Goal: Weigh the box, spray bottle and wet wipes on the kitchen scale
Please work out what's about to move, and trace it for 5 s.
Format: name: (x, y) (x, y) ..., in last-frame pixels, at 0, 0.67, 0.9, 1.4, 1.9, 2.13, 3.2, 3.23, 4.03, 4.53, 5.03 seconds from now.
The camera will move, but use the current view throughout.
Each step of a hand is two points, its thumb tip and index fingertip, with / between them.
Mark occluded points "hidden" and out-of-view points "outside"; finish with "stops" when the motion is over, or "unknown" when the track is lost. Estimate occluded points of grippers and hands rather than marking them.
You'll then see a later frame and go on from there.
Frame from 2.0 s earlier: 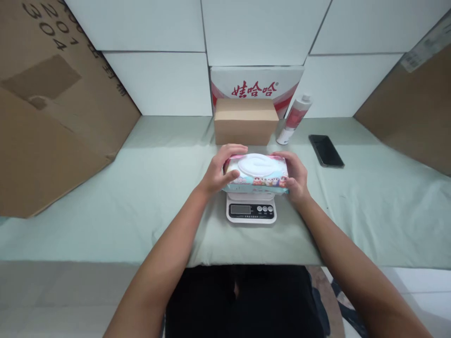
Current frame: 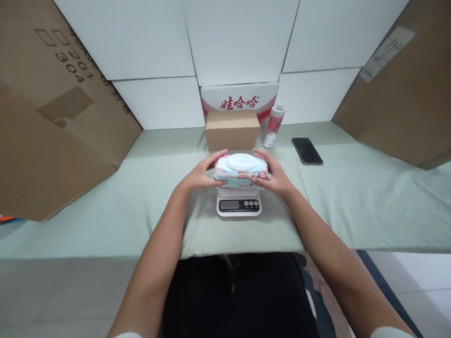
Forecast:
pack of wet wipes: (241, 170) (322, 175) (311, 168) (316, 171) stops
white bottle with pink label: (273, 126) (273, 126) (273, 126) (274, 124) (247, 146) (241, 152) (271, 129) stops
small brown cardboard box: (232, 130) (232, 130) (232, 130) (232, 130) (232, 130) (232, 130) (232, 130) (232, 130) (231, 130) (241, 157) (242, 158)
left hand: (228, 185)/(228, 151) (302, 175)/(315, 154) (314, 207)/(332, 199) (310, 289)/(314, 297) (306, 301)/(301, 308) (310, 301)/(303, 301) (308, 297)/(295, 294) (308, 298)/(293, 293) unknown
right hand: (249, 180)/(251, 150) (322, 180)/(334, 164) (314, 173)/(329, 155) (266, 134)/(276, 129) (240, 167)/(245, 160) (234, 175)/(240, 167) (264, 146)/(273, 139) (265, 146)/(274, 139) (247, 140)/(250, 130) (272, 183)/(282, 163) (280, 180)/(284, 159)

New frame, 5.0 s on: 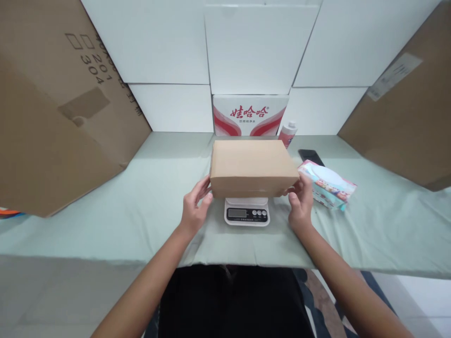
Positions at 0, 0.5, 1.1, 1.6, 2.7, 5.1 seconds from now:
pack of wet wipes: (327, 185) (327, 185) (327, 185) (319, 184) (242, 181) (312, 188)
small brown cardboard box: (252, 168) (230, 143) (230, 138) stops
left hand: (211, 194)/(209, 177) (203, 149)/(201, 146) (212, 159)/(208, 147) (209, 157)/(206, 148) (207, 154)/(203, 148) (206, 154)/(205, 150)
right hand: (290, 193)/(294, 172) (259, 146)/(254, 143) (270, 148)/(260, 150) (309, 188)/(322, 166) (243, 194)/(224, 166) (272, 144)/(281, 137)

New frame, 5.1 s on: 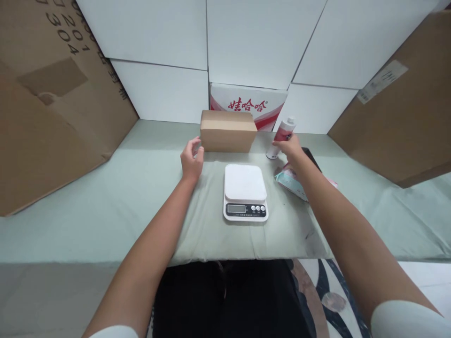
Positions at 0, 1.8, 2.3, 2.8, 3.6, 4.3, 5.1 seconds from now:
small brown cardboard box: (228, 131) (228, 131) (229, 131) (230, 132) (256, 166) (232, 137) (229, 131)
left hand: (204, 147)/(202, 142) (202, 145)/(200, 141) (205, 142)/(204, 136) (203, 145)/(204, 136) (210, 197)/(210, 177) (202, 148)/(203, 145) (211, 154)/(204, 139)
right hand: (271, 140)/(279, 132) (266, 142)/(275, 133) (253, 139)/(258, 133) unknown

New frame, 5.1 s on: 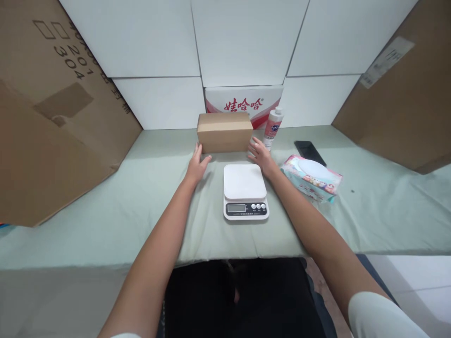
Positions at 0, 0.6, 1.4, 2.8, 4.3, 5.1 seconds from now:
pack of wet wipes: (312, 178) (305, 177) (255, 164) (293, 174) (306, 168) (306, 168)
white bottle with pink label: (272, 129) (272, 129) (272, 129) (272, 129) (252, 160) (270, 123)
left hand: (210, 156)/(202, 142) (219, 163)/(214, 147) (202, 154)/(201, 147) (200, 154)/(201, 148) (205, 153)/(202, 146) (204, 154)/(203, 146)
right hand: (253, 143)/(251, 136) (292, 183)/(299, 155) (249, 176)/(240, 142) (272, 164)/(277, 159) (242, 173)/(246, 163) (259, 139)/(269, 124)

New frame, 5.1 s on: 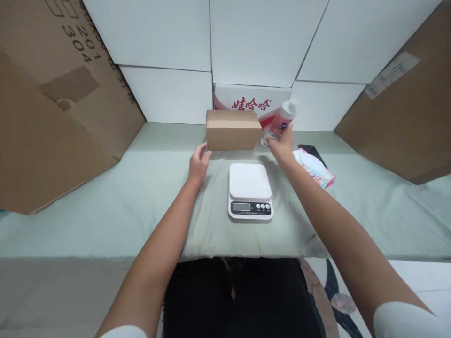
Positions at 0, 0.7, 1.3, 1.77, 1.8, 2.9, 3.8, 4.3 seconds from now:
small brown cardboard box: (233, 130) (232, 129) (252, 141) (257, 164) (257, 165) (256, 163) (257, 166) (259, 167)
left hand: (210, 152)/(209, 143) (212, 155)/(209, 137) (211, 174)/(212, 149) (216, 196)/(212, 175) (216, 196)/(212, 175) (216, 200)/(214, 180) (218, 196)/(216, 175) (217, 197)/(217, 175)
right hand: (266, 140)/(276, 126) (257, 132)/(263, 125) (271, 162)/(289, 136) (277, 194)/(294, 170) (277, 194)/(293, 170) (274, 194)/(282, 184) (274, 192)/(284, 175) (275, 192)/(286, 174)

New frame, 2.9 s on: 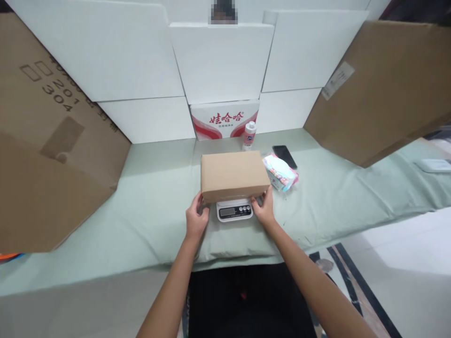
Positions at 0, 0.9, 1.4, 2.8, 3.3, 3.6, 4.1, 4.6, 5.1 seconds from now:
white bottle with pink label: (249, 136) (249, 136) (249, 136) (249, 136) (249, 136) (249, 136) (249, 136) (250, 137) (251, 154)
small brown cardboard box: (234, 176) (234, 180) (235, 180) (218, 153) (213, 148) stops
left hand: (207, 208)/(203, 192) (208, 206)/(204, 189) (207, 207)/(204, 189) (200, 168)/(194, 162) (201, 167)/(196, 164) (209, 171)/(208, 161) (213, 173)/(212, 162) (213, 173)/(212, 162) (216, 172)/(220, 175)
right hand: (252, 197)/(258, 188) (251, 196)/(259, 181) (252, 196)/(259, 180) (246, 159)/(244, 153) (248, 159)/(240, 154) (249, 157)/(240, 155) (247, 153)/(237, 154) (241, 149)/(246, 140) (241, 169)/(246, 158)

